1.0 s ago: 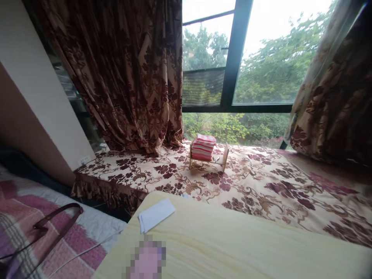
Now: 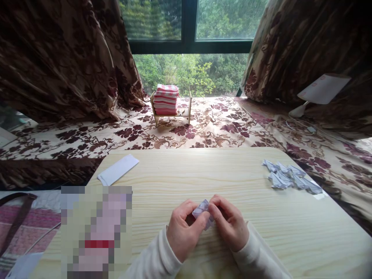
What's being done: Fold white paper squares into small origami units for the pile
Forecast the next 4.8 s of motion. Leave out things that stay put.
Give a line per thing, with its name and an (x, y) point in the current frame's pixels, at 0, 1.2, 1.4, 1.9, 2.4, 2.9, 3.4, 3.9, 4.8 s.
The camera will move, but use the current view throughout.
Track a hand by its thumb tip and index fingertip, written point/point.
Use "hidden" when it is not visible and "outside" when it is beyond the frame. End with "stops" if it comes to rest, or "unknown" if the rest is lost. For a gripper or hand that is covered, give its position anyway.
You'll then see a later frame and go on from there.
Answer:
white folded origami paper: (203, 212) (203, 210) (204, 215) (199, 204) (200, 205) (201, 205) (206, 237) (211, 255) (212, 253)
left hand: (207, 211)/(208, 219) (205, 207)/(204, 218) (208, 211)/(205, 222) (199, 198)/(203, 207) (201, 203)/(204, 209) (199, 204)/(201, 195) (201, 249)/(210, 252) (207, 269)/(213, 273) (206, 266)/outside
right hand: (210, 206)/(211, 216) (210, 205)/(210, 217) (208, 206)/(208, 214) (209, 204)/(207, 214) (210, 202)/(205, 209) (211, 204)/(209, 205) (217, 251)/(210, 253) (223, 278)/outside (222, 269)/outside

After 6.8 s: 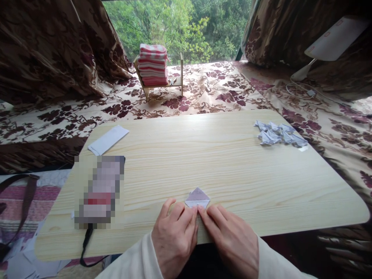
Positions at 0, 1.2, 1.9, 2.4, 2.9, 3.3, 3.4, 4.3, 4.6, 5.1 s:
left hand: (197, 221)/(202, 212) (192, 226)/(200, 210) (194, 219)/(202, 206) (180, 212)/(192, 199) (191, 201)/(196, 192) (198, 205)/(202, 193) (199, 205)/(203, 194) (200, 204)/(202, 193) (198, 200)/(202, 195) (197, 204)/(202, 201)
right hand: (209, 225)/(197, 207) (220, 227)/(198, 208) (218, 226)/(201, 208) (224, 217)/(210, 203) (211, 194)/(207, 184) (208, 194)/(205, 188) (206, 194)/(204, 191) (207, 193)/(208, 197) (209, 193)/(207, 198) (207, 196)/(210, 201)

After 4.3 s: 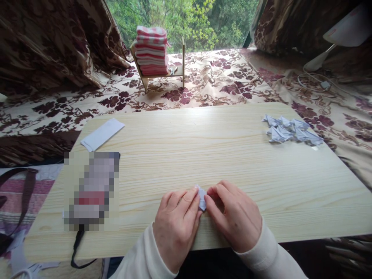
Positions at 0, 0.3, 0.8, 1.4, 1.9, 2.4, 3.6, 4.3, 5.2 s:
left hand: (200, 208)/(203, 196) (199, 204)/(203, 198) (197, 208)/(203, 205) (198, 207)/(202, 197) (197, 207)/(201, 196) (198, 207)/(200, 196) (197, 205)/(199, 192) (200, 204)/(199, 192) (192, 207)/(196, 193)
right hand: (209, 195)/(209, 200) (211, 196)/(208, 200) (208, 199)/(211, 204) (209, 198)/(205, 199) (208, 199)/(199, 194) (206, 201)/(199, 196) (205, 204)/(198, 196) (211, 217)/(200, 202) (218, 208)/(204, 200)

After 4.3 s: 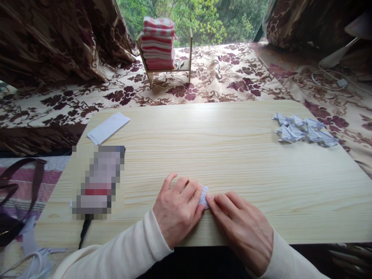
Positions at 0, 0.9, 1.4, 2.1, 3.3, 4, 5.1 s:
white folded origami paper: (203, 197) (203, 200) (206, 200) (206, 198) (203, 192) (202, 189) (201, 189)
left hand: (205, 201)/(205, 189) (197, 203)/(201, 189) (200, 204)/(204, 198) (200, 201)/(203, 198) (198, 200)/(203, 197) (198, 196)/(202, 196) (195, 195)/(201, 197)
right hand: (217, 214)/(205, 199) (224, 205)/(209, 197) (216, 214)/(211, 203) (209, 217)/(210, 207) (211, 193)/(213, 202) (215, 199)/(208, 201) (206, 188)/(209, 198)

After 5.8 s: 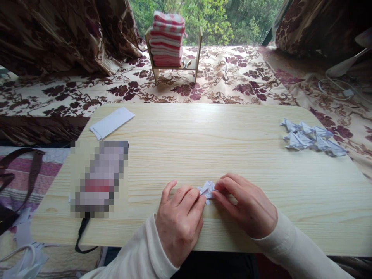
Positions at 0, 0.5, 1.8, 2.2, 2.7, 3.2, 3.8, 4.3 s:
white folded origami paper: (207, 191) (209, 191) (207, 210) (202, 204) stops
left hand: (203, 207)/(210, 198) (203, 208)/(209, 198) (199, 225)/(209, 207) (196, 226)/(206, 209) (199, 225)/(207, 208) (200, 225)/(206, 205) (202, 225)/(208, 206) (199, 219)/(206, 206)
right hand: (216, 191)/(217, 195) (224, 206)/(211, 195) (213, 212)/(209, 200) (212, 202)/(207, 202) (209, 202)/(202, 199) (211, 205)/(200, 198) (210, 206)/(202, 201) (218, 214)/(204, 202)

